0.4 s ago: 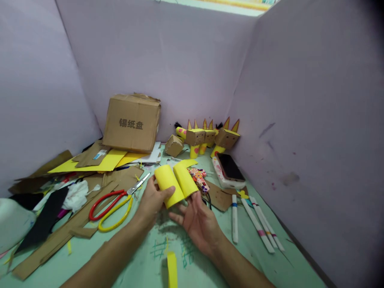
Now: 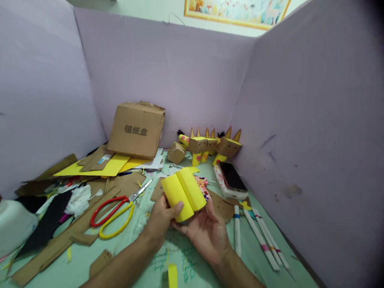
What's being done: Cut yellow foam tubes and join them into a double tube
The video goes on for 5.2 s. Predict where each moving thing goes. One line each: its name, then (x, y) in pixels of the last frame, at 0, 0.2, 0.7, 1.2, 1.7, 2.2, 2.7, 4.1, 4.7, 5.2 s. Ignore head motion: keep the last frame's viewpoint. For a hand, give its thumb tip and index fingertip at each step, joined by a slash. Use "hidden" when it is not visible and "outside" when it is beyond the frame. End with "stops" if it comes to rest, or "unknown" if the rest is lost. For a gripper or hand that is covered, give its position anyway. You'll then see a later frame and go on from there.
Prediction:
yellow-covered cardboard tube: (176, 198) (177, 200) (182, 204) (177, 202) (171, 208) (170, 214) hidden (182, 216) stops
yellow-covered cardboard tube: (192, 189) (192, 192) (200, 198) (193, 194) (180, 195) (178, 199) (180, 214) (202, 217) stops
left hand: (186, 201)/(181, 189) (188, 205)/(182, 188) (193, 221)/(188, 198) (187, 209)/(178, 184) (163, 186)/(160, 185) (165, 198)/(167, 199) (169, 222)/(177, 223) (195, 237)/(191, 210) (197, 239)/(192, 211) (189, 239)/(192, 216)
right hand: (209, 196)/(193, 188) (207, 195)/(190, 189) (205, 196)/(198, 193) (207, 196)/(195, 189) (202, 199)/(184, 196) (193, 205)/(183, 200) (172, 237)/(178, 196) (189, 235)/(189, 212) (188, 235)/(188, 210) (188, 236)/(189, 208)

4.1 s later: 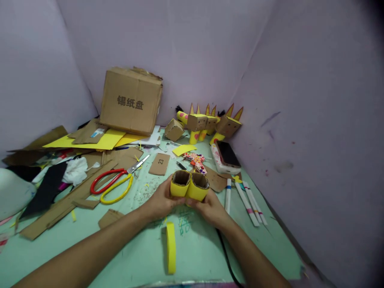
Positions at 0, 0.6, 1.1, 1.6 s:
left hand: (192, 202)/(188, 181) (193, 203)/(189, 182) (186, 204)/(189, 186) (183, 203)/(188, 185)

